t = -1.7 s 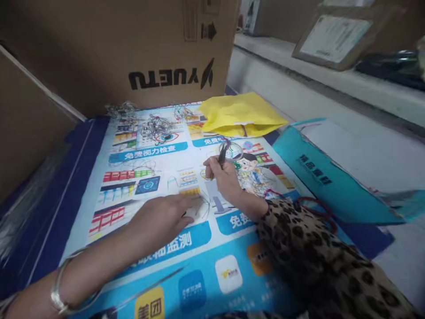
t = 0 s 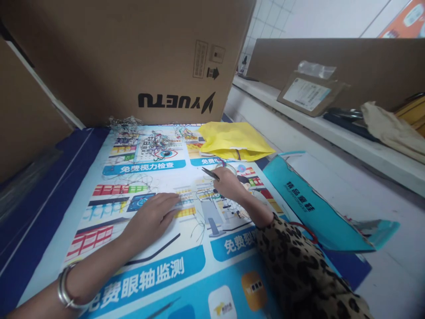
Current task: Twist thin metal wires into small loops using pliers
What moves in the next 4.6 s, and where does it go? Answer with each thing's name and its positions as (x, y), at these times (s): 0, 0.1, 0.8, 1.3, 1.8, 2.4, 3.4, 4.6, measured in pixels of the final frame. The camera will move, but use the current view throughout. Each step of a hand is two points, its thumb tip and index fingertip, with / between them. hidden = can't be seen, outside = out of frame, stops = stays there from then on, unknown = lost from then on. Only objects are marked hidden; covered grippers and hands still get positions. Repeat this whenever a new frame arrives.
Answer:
yellow-handled pliers: (216, 177) (212, 180) (211, 191) (218, 190) (212, 193) (208, 194) (209, 193) (201, 206)
thin bent metal wire: hidden hidden hidden hidden hidden hidden (162, 178) (184, 211)
left hand: (176, 211)/(182, 201) (177, 212)/(183, 202) (176, 202)/(182, 194) (183, 196)/(182, 197) (179, 199)/(179, 203) (182, 206)/(182, 207) (159, 182)/(161, 171) (181, 209)/(183, 217)
right hand: (218, 181)/(211, 180) (215, 184)/(207, 181) (205, 193)/(202, 195) (215, 195)/(218, 195) (208, 198)/(210, 195) (207, 196)/(207, 197) (205, 194)/(207, 196) (196, 207)/(198, 212)

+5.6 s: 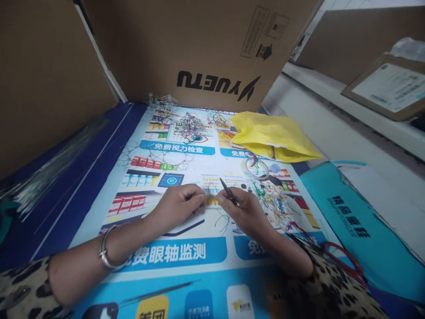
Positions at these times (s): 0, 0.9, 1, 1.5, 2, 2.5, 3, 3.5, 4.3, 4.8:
yellow-handled pliers: (231, 197) (231, 196) (244, 186) (240, 189) (217, 180) (225, 183) (231, 183) (229, 184) (222, 189) (231, 186)
thin bent metal wire: (212, 198) (214, 200) (207, 194) (199, 187) (200, 184) (200, 186) (199, 185) (199, 185) (213, 200) (195, 192)
left hand: (206, 196)/(203, 205) (207, 199)/(202, 211) (201, 195)/(198, 205) (192, 193)/(195, 192) (193, 192)/(195, 190) (193, 192)/(195, 190) (194, 191)/(195, 191) (194, 191)/(194, 192) (212, 194)/(209, 204) (195, 179)/(195, 188)
right hand: (220, 197)/(220, 204) (221, 198)/(222, 205) (232, 189)/(232, 195) (234, 194)/(239, 197) (214, 184)/(214, 183) (224, 186)/(225, 186) (231, 188)/(231, 188) (231, 190)/(231, 189) (219, 196)/(221, 198) (225, 177)/(213, 196)

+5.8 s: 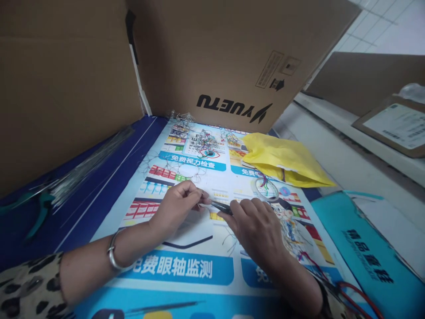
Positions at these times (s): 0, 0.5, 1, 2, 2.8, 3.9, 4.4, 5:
yellow-handled pliers: (227, 210) (227, 209) (227, 208) (226, 211) (223, 211) (218, 225) stops
left hand: (204, 191)/(199, 198) (206, 193)/(199, 202) (210, 196)/(200, 195) (210, 199)/(202, 195) (207, 201)/(203, 196) (208, 198)/(202, 193) (209, 200)/(203, 195) (206, 203)/(204, 199)
right hand: (223, 213)/(235, 214) (224, 212)/(234, 211) (226, 211)/(235, 214) (219, 215)/(230, 219) (222, 214)/(231, 217) (214, 218)/(210, 243) (216, 215)/(212, 239) (213, 221)/(210, 239)

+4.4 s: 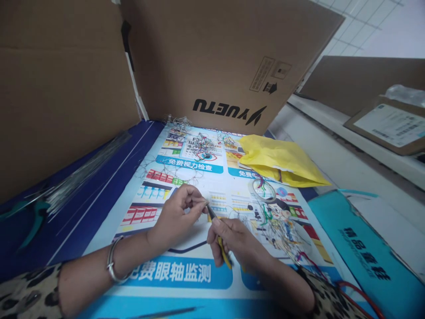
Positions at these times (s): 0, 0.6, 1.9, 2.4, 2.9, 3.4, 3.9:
thin bent metal wire: (205, 204) (206, 206) (207, 206) (206, 208) (204, 211) (204, 215) (207, 208)
left hand: (205, 203)/(200, 198) (202, 206)/(200, 203) (202, 206)/(205, 204) (201, 209)/(205, 207) (204, 210)/(202, 205) (208, 214)/(202, 205) (204, 202)/(203, 211)
right hand: (213, 218)/(210, 242) (210, 224)/(207, 242) (210, 222)/(208, 241) (207, 228)/(212, 248) (207, 234)/(209, 252) (208, 241)/(210, 254) (214, 224)/(216, 244)

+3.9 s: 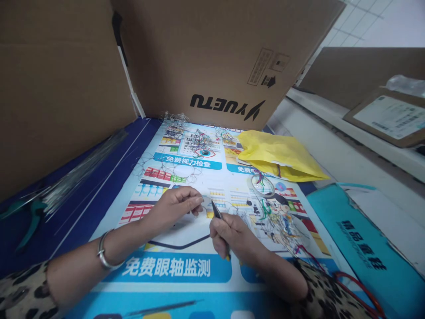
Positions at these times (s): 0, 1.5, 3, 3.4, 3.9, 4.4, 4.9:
yellow-handled pliers: (218, 219) (216, 222) (216, 218) (215, 221) (215, 226) (213, 223) (223, 227)
thin bent metal wire: (205, 204) (201, 205) (205, 204) (203, 206) (199, 212) (200, 206) (198, 201)
left hand: (202, 198)/(201, 207) (191, 202)/(192, 206) (200, 205)/(207, 202) (196, 207)/(205, 206) (194, 210)/(201, 216) (201, 200)/(207, 207) (194, 187)/(198, 193)
right hand: (212, 220)/(215, 239) (209, 223)/(214, 242) (209, 222)/(213, 231) (209, 229)/(213, 237) (211, 236)/(207, 243) (206, 232)/(204, 241) (224, 214)/(204, 223)

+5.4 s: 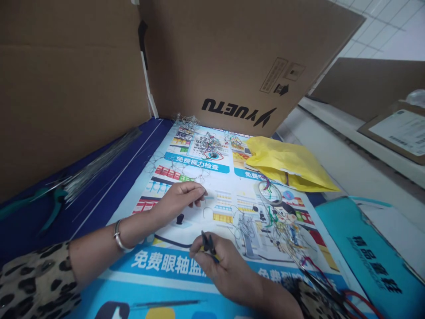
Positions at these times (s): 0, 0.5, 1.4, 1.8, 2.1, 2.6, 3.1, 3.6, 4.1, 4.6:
yellow-handled pliers: (209, 248) (230, 214) (226, 218) (227, 218) (226, 216) (226, 220) (227, 217) stops
thin bent metal wire: (207, 199) (209, 205) (209, 213) stops
left hand: (205, 190)/(206, 197) (207, 192)/(207, 202) (212, 202)/(207, 212) (214, 204)/(208, 212) (213, 202)/(208, 212) (215, 204)/(208, 214) (212, 208)/(209, 211) (215, 209)/(208, 212) (213, 206)/(207, 210) (212, 206)/(206, 211)
right hand: (197, 255)/(192, 256) (231, 212)/(233, 208) (234, 213)/(236, 218) (230, 210)/(239, 216) (231, 209)/(237, 213) (228, 210)/(237, 216) (231, 214)/(234, 219) (233, 215)/(235, 216) (232, 210)/(235, 215) (230, 210)/(236, 215)

